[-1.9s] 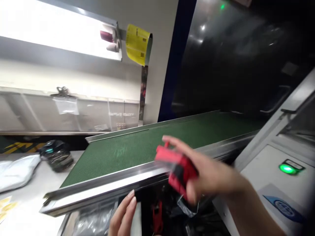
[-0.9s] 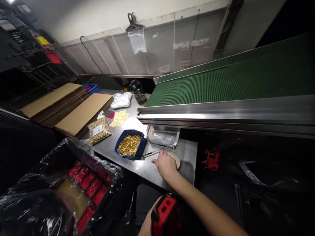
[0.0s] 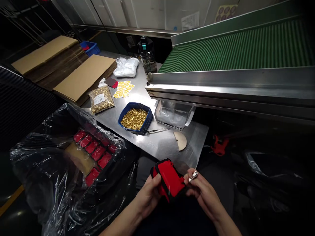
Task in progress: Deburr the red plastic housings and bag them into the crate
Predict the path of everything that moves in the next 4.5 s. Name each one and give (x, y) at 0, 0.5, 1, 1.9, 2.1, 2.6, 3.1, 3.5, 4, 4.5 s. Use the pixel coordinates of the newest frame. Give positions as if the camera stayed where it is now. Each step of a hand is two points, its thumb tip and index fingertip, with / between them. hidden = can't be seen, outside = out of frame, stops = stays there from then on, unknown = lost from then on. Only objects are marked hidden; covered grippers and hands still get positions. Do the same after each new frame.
red and black plastic housing: (170, 179) (168, 175) (177, 182) (177, 181) (186, 213) (186, 233) (190, 235) (189, 234) (188, 232) (190, 230)
metal nail clipper: (193, 176) (199, 176) (196, 180) (202, 188) (215, 201) (219, 199) (221, 206) stops
left hand: (161, 174)/(167, 169) (177, 176)/(168, 164) (180, 194)/(176, 162) (168, 196)/(167, 163) (158, 200)/(177, 187) (166, 219)/(203, 223) (189, 217)/outside (188, 214)/outside (184, 220)/outside (180, 224)/(206, 231)
right hand: (189, 179)/(189, 176) (192, 174)/(189, 173) (184, 181)/(181, 186) (192, 184)/(183, 184) (194, 201)/(198, 210) (201, 192)/(198, 200) (205, 200)/(199, 208) (205, 199)/(198, 206) (205, 197)/(203, 207) (205, 197)/(203, 204)

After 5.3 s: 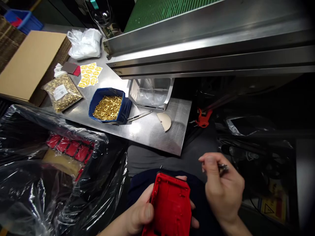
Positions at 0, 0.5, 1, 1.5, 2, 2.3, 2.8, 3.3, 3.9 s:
red and black plastic housing: (170, 206) (176, 216) (166, 211) (163, 208) (170, 203) (169, 208) (166, 212) (167, 211) (168, 203)
metal nail clipper: (222, 169) (196, 181) (208, 158) (196, 150) (184, 171) (171, 178) (167, 179) (167, 178) (182, 191)
left hand: (150, 211)/(183, 179) (159, 235)/(190, 203) (148, 213)/(178, 181) (139, 189)/(174, 174) (157, 201)/(171, 167) (159, 204)/(173, 171) (159, 206)/(173, 172) (160, 201)/(174, 174) (171, 232)/(170, 172)
right hand: (207, 159)/(201, 162) (182, 189)/(191, 192) (203, 164)/(198, 156) (191, 154)/(185, 149) (186, 178)/(182, 166) (181, 186)/(170, 177) (182, 192)/(170, 175) (180, 193)/(170, 175) (180, 198)/(180, 192)

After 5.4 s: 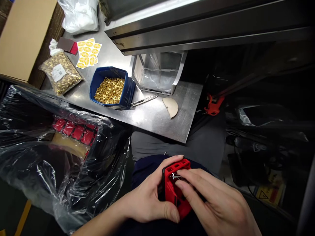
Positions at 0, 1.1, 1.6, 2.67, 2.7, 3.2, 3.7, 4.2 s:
red and black plastic housing: (177, 188) (175, 183) (168, 174) (142, 163) (143, 162) (157, 159) (152, 189) (152, 186)
metal nail clipper: (177, 177) (173, 180) (214, 149) (154, 112) stops
cream half-round felt pad: (171, 107) (171, 107) (171, 107) (167, 100) (167, 101) (188, 118) (184, 153) (178, 139)
left hand: (184, 227)/(181, 159) (183, 225)/(178, 161) (177, 186)/(168, 147) (122, 155)/(158, 153) (123, 156)/(158, 153) (161, 184)/(161, 145) (129, 175)/(166, 175) (128, 166)/(161, 183)
right hand: (189, 184)/(178, 176) (176, 185)/(172, 177) (210, 153)/(209, 148) (159, 112)/(160, 104) (161, 111)/(163, 103) (175, 121)/(179, 121) (170, 177)/(160, 149) (161, 144)/(162, 133)

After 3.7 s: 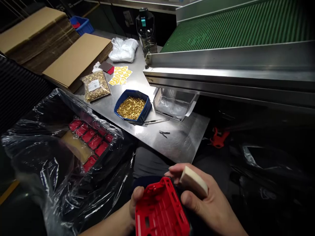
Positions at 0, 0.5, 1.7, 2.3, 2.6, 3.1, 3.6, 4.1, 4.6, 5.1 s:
red and black plastic housing: (160, 211) (156, 209) (147, 232) outside outside outside outside (155, 182) (160, 178) (168, 177)
metal nail clipper: (164, 134) (164, 134) (180, 209) (180, 214) (176, 216) (198, 197) (175, 167) (166, 133) stops
cream half-round felt pad: (194, 182) (187, 166) (177, 148) (177, 148) (177, 148) (177, 148) (177, 148) (184, 152) (190, 155) (189, 168)
left hand: (142, 191)/(173, 199) (137, 182)/(164, 208) (125, 221)/(145, 235) (129, 232)/outside (131, 234)/outside outside (129, 227)/(159, 235) (142, 166)/(168, 177) (146, 165)/(171, 174) (171, 193)/(168, 161)
right hand: (181, 200)/(172, 173) (172, 168)/(172, 157) (188, 224)/(177, 206) (188, 222)/(175, 211) (189, 224)/(172, 212) (202, 199)/(196, 189) (178, 173)/(174, 167) (171, 142)/(172, 133) (185, 159)/(183, 153) (179, 170)/(180, 174)

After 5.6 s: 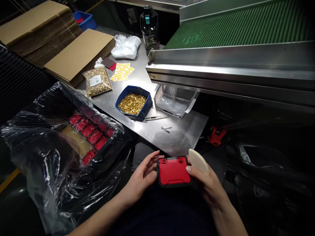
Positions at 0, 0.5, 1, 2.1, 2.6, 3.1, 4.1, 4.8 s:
red and black plastic housing: (174, 171) (160, 164) (154, 192) (158, 194) (157, 197) (158, 197) (157, 201) (152, 200)
cream half-round felt pad: (199, 162) (187, 181) (195, 193) (176, 202) (166, 203) (168, 210) (167, 216) (163, 206)
left hand: (157, 172)/(159, 153) (154, 159)/(156, 143) (163, 174)/(167, 171) (158, 163)/(168, 166) (158, 166)/(169, 170) (159, 166)/(170, 172) (156, 168)/(169, 177) (154, 168)/(167, 177)
right hand: (187, 166)/(187, 159) (172, 185)/(173, 166) (198, 186)/(185, 181) (176, 212)/(180, 220) (173, 216)/(170, 219) (173, 216)/(176, 220) (175, 225)/(175, 230) (169, 224)/(167, 223)

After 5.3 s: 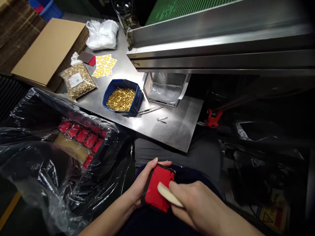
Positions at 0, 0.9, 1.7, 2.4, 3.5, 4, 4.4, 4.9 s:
red and black plastic housing: (159, 187) (161, 188) (162, 187) (161, 186) (154, 186) (148, 170) (131, 169) (133, 172)
cream half-round felt pad: (170, 195) (171, 200) (176, 199) (173, 195) (182, 119) stops
orange air blow gun: (213, 118) (213, 118) (213, 118) (213, 118) (213, 118) (210, 123) (212, 154) (169, 174)
left hand: (157, 158)/(170, 164) (161, 158)/(174, 165) (160, 157)/(174, 167) (160, 158)/(174, 168) (148, 158)/(165, 162) (139, 153)/(158, 157) (120, 160)/(133, 152) (123, 164)/(137, 157)
right hand: (177, 203)/(174, 201) (182, 213)/(184, 211) (179, 205)/(177, 207) (180, 200)/(176, 200) (182, 120)/(185, 118) (218, 122)/(206, 116) (217, 147)/(204, 148) (184, 175)/(182, 178)

